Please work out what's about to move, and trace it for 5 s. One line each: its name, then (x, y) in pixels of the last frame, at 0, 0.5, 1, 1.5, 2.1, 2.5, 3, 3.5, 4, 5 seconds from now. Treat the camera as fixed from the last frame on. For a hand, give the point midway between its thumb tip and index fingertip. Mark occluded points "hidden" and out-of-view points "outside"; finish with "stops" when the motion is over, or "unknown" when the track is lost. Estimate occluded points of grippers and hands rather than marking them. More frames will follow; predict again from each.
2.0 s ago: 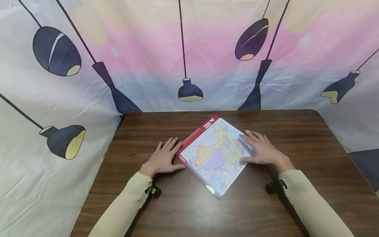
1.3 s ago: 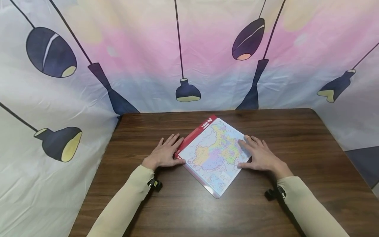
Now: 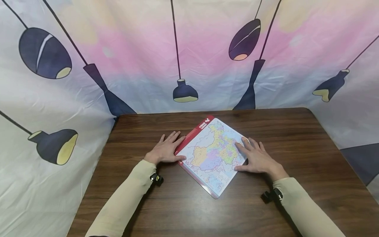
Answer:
map sleeve with red header: (194, 134) (194, 134) (193, 134) (193, 136) (191, 137) (191, 138) hidden hidden hidden (187, 143)

